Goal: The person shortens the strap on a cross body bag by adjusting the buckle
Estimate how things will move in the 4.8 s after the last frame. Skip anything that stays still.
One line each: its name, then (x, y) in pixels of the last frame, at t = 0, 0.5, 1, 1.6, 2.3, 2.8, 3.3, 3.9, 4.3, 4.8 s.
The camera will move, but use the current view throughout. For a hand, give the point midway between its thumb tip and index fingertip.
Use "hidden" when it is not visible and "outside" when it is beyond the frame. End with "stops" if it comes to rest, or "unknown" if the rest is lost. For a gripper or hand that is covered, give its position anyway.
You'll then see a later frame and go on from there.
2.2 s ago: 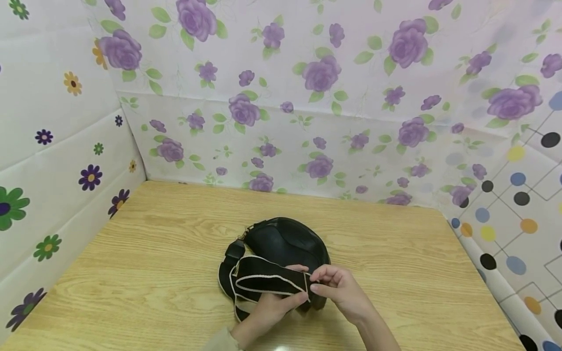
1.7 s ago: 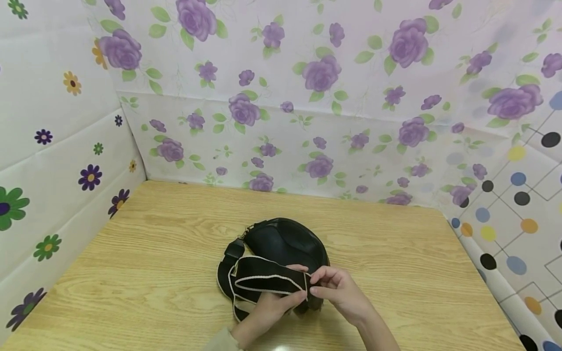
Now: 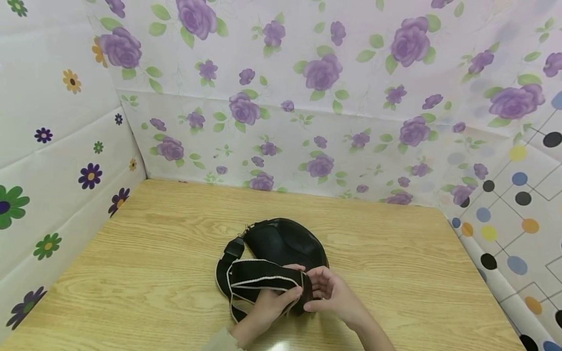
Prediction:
black crossbody bag strap with cream edging: (266, 274) (266, 275) (267, 275) (274, 267) (280, 265) (284, 264) (288, 263) (289, 266) stops
left hand: (300, 274) (299, 274) (302, 276) (304, 273) (311, 286) (303, 290) (297, 285) (293, 287) stops
right hand: (301, 287) (301, 286) (301, 286) (296, 284) (299, 280) (305, 278) (308, 280) (310, 284) stops

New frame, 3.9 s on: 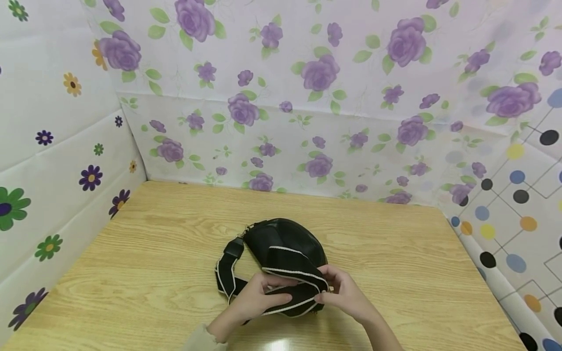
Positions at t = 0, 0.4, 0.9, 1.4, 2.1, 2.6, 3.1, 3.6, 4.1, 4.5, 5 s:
black crossbody bag strap with cream edging: (288, 265) (289, 267) (291, 268) (292, 291) (289, 296) (288, 295) (287, 295) (287, 295) (287, 296) (288, 306) (290, 311)
left hand: (292, 286) (290, 287) (289, 288) (285, 289) (276, 289) (270, 290) (266, 291) (263, 291) (263, 294) (271, 299) (277, 310)
right hand: (309, 283) (310, 283) (312, 283) (313, 283) (318, 281) stops

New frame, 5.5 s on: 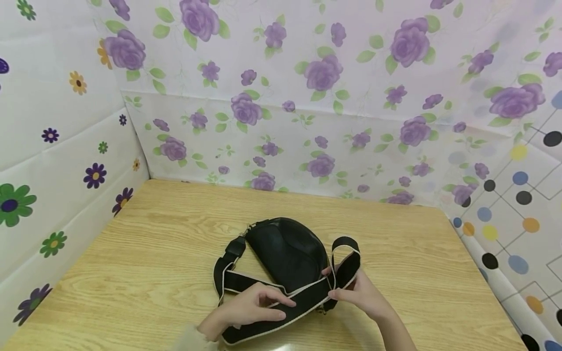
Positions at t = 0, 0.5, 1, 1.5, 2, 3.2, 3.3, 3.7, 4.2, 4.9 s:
black crossbody bag strap with cream edging: (295, 305) (296, 302) (295, 301) (292, 298) (290, 299) (286, 299) (286, 299) (284, 300) (282, 300) (282, 304)
left hand: (285, 306) (287, 303) (285, 298) (278, 298) (274, 298) (264, 298) (263, 297) (261, 298) (257, 299) (268, 294)

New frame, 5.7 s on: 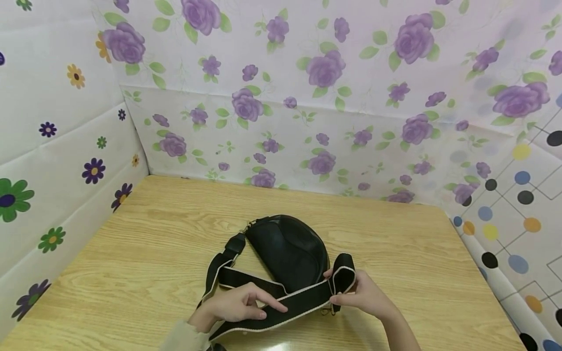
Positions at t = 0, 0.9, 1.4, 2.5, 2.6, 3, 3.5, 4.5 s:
black crossbody bag strap with cream edging: (289, 306) (285, 305) (283, 305) (279, 305) (279, 305) (277, 304) (275, 303) (271, 303)
left hand: (273, 309) (269, 307) (266, 306) (258, 307) unknown

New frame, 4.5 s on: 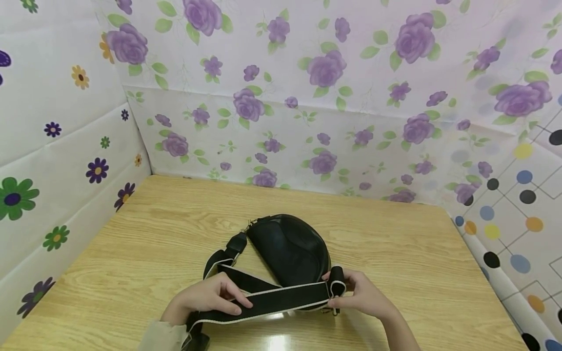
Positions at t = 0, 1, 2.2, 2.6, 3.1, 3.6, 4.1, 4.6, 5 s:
black crossbody bag strap with cream edging: (272, 301) (270, 302) (276, 311) (277, 311) (282, 308) (279, 308) (277, 309) (275, 307) (272, 305)
left hand: (244, 303) (234, 305) (251, 309) (258, 312) (268, 312) (263, 309) (258, 311) (253, 309) (248, 307)

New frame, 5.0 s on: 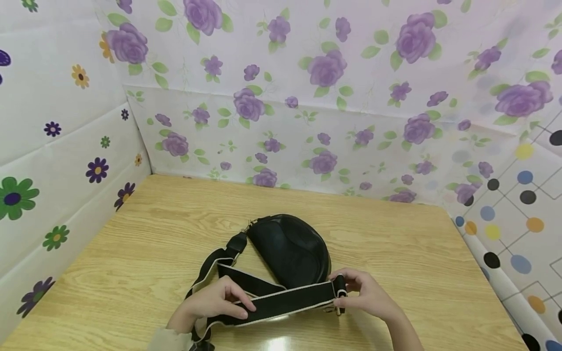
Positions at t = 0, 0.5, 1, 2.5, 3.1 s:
black crossbody bag strap with cream edging: (272, 305) (270, 305) (267, 303) (261, 317) (259, 321)
left hand: (248, 307) (241, 308) (233, 306) (231, 311) (227, 317)
right hand: (327, 285) (326, 287) (328, 286) (324, 320) (324, 326)

